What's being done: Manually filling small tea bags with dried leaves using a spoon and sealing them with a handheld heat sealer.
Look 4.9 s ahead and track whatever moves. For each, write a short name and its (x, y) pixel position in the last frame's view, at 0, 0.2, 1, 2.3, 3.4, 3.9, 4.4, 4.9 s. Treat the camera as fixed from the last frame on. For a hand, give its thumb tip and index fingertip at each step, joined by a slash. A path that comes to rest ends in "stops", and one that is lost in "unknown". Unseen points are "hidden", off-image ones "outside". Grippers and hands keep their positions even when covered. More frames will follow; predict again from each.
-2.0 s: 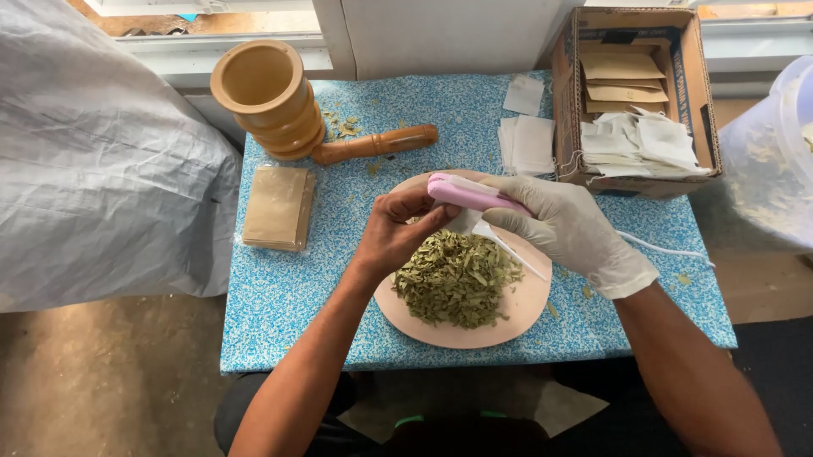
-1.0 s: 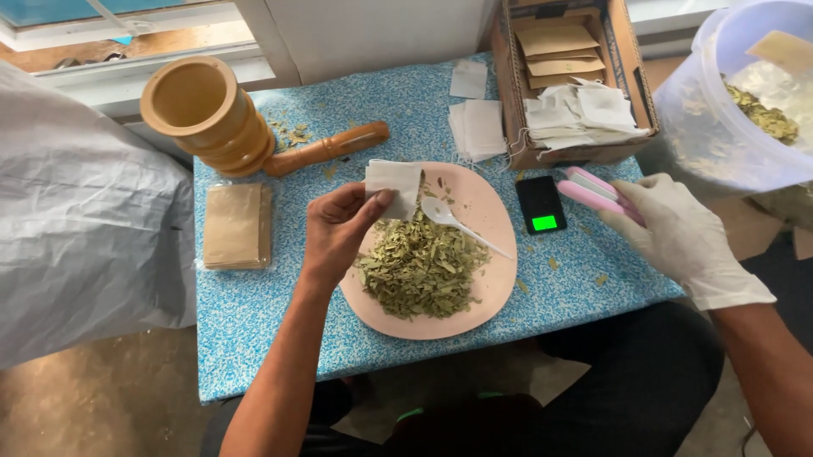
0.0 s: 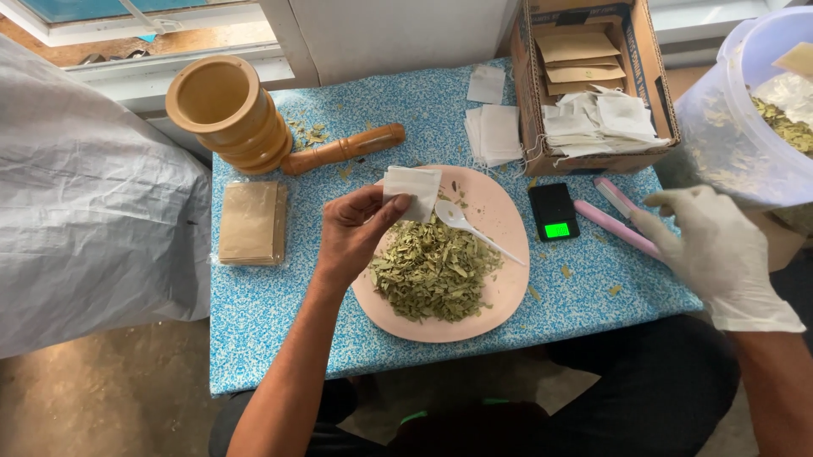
small white tea bag: (412, 193) (417, 196) (432, 206) (595, 119) hidden hidden hidden hidden
white plastic spoon: (476, 231) (476, 231) (476, 231) (476, 231) (455, 232) (512, 282) (473, 297) (470, 264)
left hand: (404, 208)/(408, 194) (409, 209)/(415, 196) (433, 214)/(434, 207) (357, 183)/(371, 178) (372, 204)/(379, 188) stops
right hand: (633, 218)/(652, 204) (619, 198)/(616, 185) (419, 204)/(407, 186) (581, 121)/(587, 108) (496, 236)/(488, 223) (569, 251)/(537, 262) (501, 274)/(513, 286) (509, 237)/(516, 257)

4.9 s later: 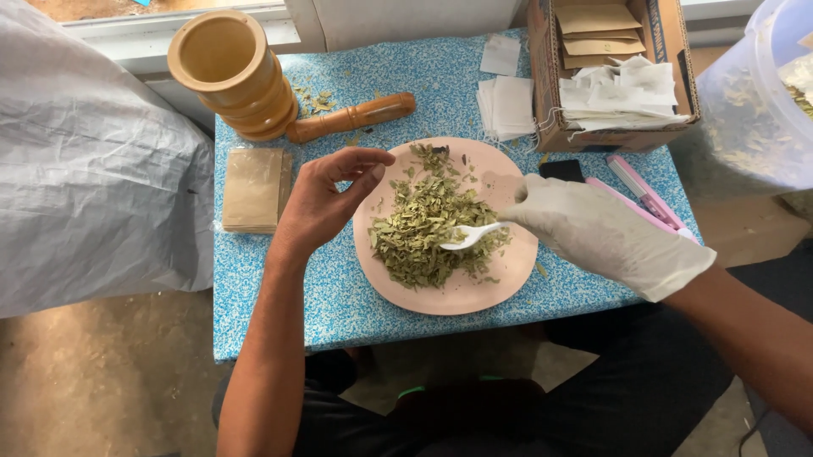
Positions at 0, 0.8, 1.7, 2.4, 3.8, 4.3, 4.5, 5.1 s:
small white tea bag: (514, 105) (514, 105) (514, 105) (511, 109) (443, 207) (435, 187) stops
white plastic spoon: (492, 227) (526, 187) (496, 205) stops
left hand: (382, 171)/(393, 155) (383, 172)/(392, 156) (399, 205)/(407, 194) (400, 205)/(408, 190) (443, 205)/(440, 175) (434, 190)/(432, 155) (432, 186)/(432, 159) (439, 203)/(440, 159)
right hand: (521, 212)/(527, 232) (550, 185)/(536, 190) (512, 97)/(528, 96) (520, 129)/(526, 114) (444, 188)/(456, 205) (472, 172)/(463, 167) (460, 193)/(453, 176) (454, 186)/(447, 176)

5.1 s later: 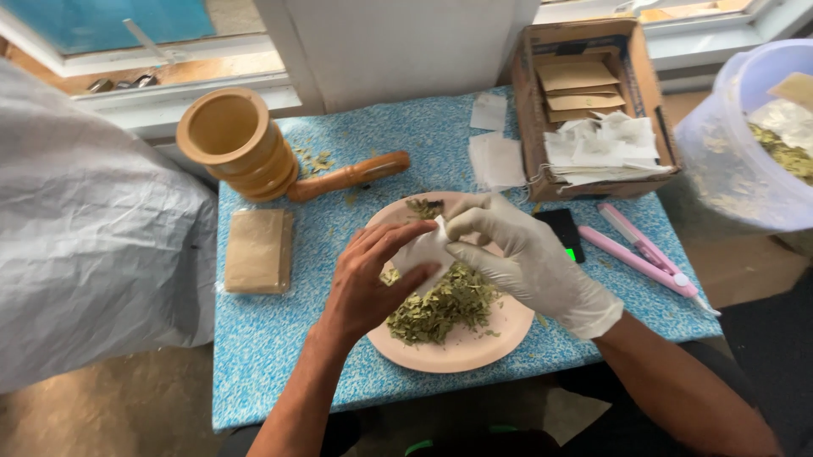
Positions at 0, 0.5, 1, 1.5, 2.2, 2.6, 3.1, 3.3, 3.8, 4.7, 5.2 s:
small white tea bag: (426, 255) (425, 253) (432, 262) (434, 259) (403, 243) (399, 244) (398, 251) (398, 256) (398, 257) (412, 261) (416, 263)
white plastic spoon: (488, 269) (488, 269) hidden hidden (493, 264) (486, 261) (525, 246) (504, 255) (498, 251) (506, 229) (487, 233)
left hand: (434, 264)/(432, 224) (439, 268)/(433, 214) (444, 278)/(438, 219) (442, 285)/(436, 231) (407, 267)/(396, 215) (406, 267)/(396, 215) (407, 273)/(404, 230) (409, 280)/(406, 231) (409, 279)/(406, 233) (420, 284)/(416, 239) (426, 283)/(424, 238)
right hand: (446, 250)/(439, 242) (448, 267)/(440, 254) (448, 262)/(443, 262) (444, 272)/(438, 267) (502, 281)/(506, 260) (509, 268)/(504, 262) (560, 233)/(526, 237) (543, 253)/(518, 254) (511, 246)/(516, 258) (522, 227)/(511, 227) (509, 228)/(479, 218)

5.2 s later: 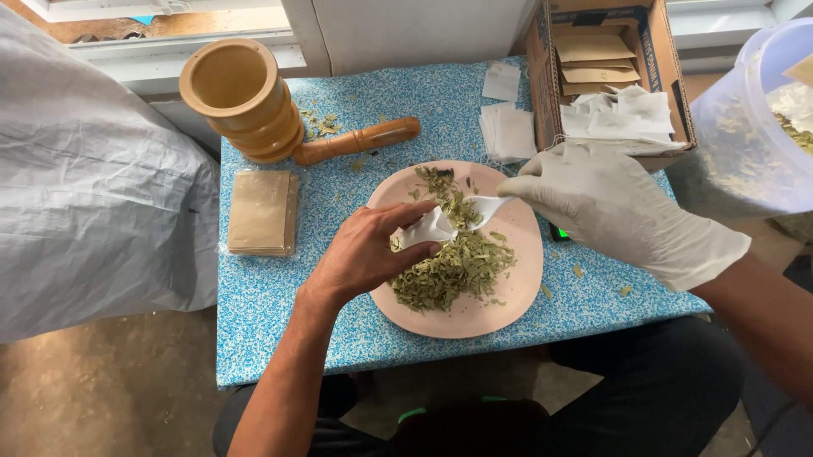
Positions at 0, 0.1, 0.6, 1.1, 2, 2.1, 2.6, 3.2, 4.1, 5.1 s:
white plastic spoon: (506, 198) (504, 200) (492, 206) (473, 211) (554, 254) (551, 270) (519, 255) (536, 228) (494, 203) (513, 142)
left hand: (439, 248)/(437, 204) (439, 248)/(437, 203) (442, 252)/(441, 210) (442, 247)/(443, 205) (428, 231)/(432, 189) (428, 232)/(433, 192) (432, 238)/(434, 193) (440, 247)/(443, 202) (447, 246)/(452, 205) (449, 241)/(449, 191)
right hand: (526, 195)/(497, 183) (551, 193)/(497, 188) (538, 185)/(502, 198) (491, 190)/(515, 217) (566, 256)/(556, 249) (564, 276)/(551, 267) (522, 253)/(516, 255) (549, 225)/(538, 220) (491, 209)/(515, 198) (505, 160)/(492, 147)

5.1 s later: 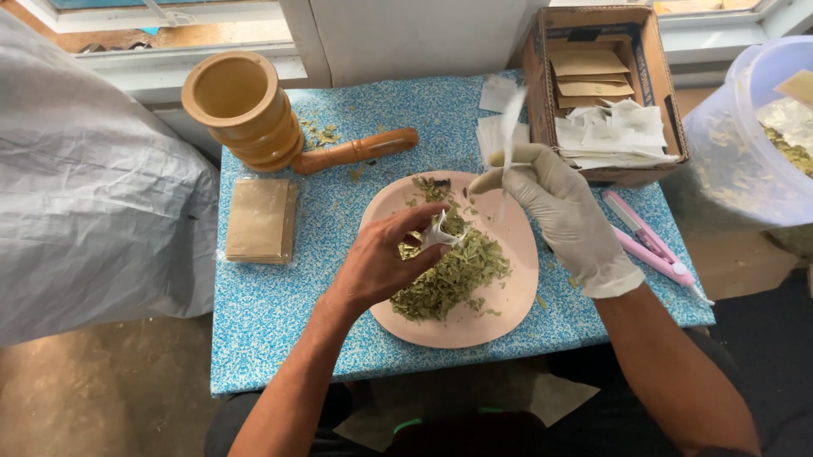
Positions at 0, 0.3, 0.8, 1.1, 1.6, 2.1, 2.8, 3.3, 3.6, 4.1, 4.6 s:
small white tea bag: (438, 234) (440, 233) (443, 234) (446, 232) (443, 231) (441, 230) (426, 212) (446, 218) (443, 217) (437, 225) (457, 235)
white plastic spoon: (507, 155) (511, 171) (471, 202) (501, 189) (504, 191) (507, 190) (439, 233) (465, 203) (469, 196) (464, 194) (547, 183)
left hand: (445, 251)/(445, 202) (444, 249)/(443, 204) (450, 248)/(449, 201) (446, 248)/(446, 200) (441, 246)/(444, 200) (440, 245)/(444, 198) (427, 233)/(419, 178) (428, 220)/(435, 205) (425, 220)/(431, 209) (436, 225)/(421, 224) (452, 249)/(439, 243)
right hand: (499, 172)/(486, 159) (492, 182)/(493, 169) (448, 218)/(450, 202) (480, 199)/(482, 189) (479, 206)/(480, 197) (483, 203)/(483, 189) (450, 237)/(431, 221) (480, 218)/(468, 201) (480, 213)/(471, 200) (467, 221)/(460, 214) (530, 188)/(533, 171)

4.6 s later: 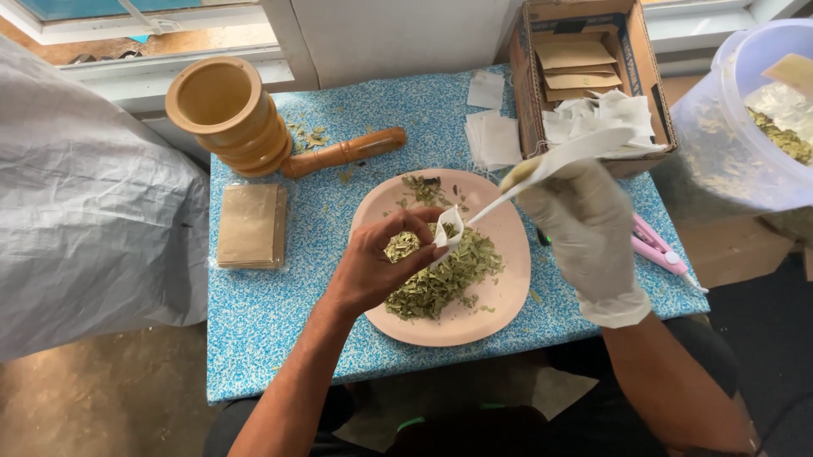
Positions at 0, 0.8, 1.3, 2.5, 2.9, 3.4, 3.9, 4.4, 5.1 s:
small white tea bag: (446, 234) (454, 243) (451, 244) (407, 221) (404, 217) (413, 222) (429, 238) (432, 243) (420, 218)
white plastic spoon: (531, 179) (499, 194) (504, 196) (515, 203) (531, 239) (508, 234) (532, 210) (500, 213) (509, 191)
left hand: (441, 248)/(428, 242) (449, 263)/(438, 256) (447, 264)/(436, 255) (405, 232)/(393, 227) (407, 242)/(388, 232) (417, 245)/(410, 176) (435, 258)/(442, 207) (444, 261)/(448, 205) (427, 240)/(417, 176)
right hand: (514, 185)/(517, 167) (483, 203)/(482, 188) (485, 199)/(486, 186) (521, 214)/(499, 191) (541, 236)/(544, 254) (517, 234)/(503, 228) (546, 216)/(516, 201) (514, 218)/(484, 205) (521, 200)/(508, 177)

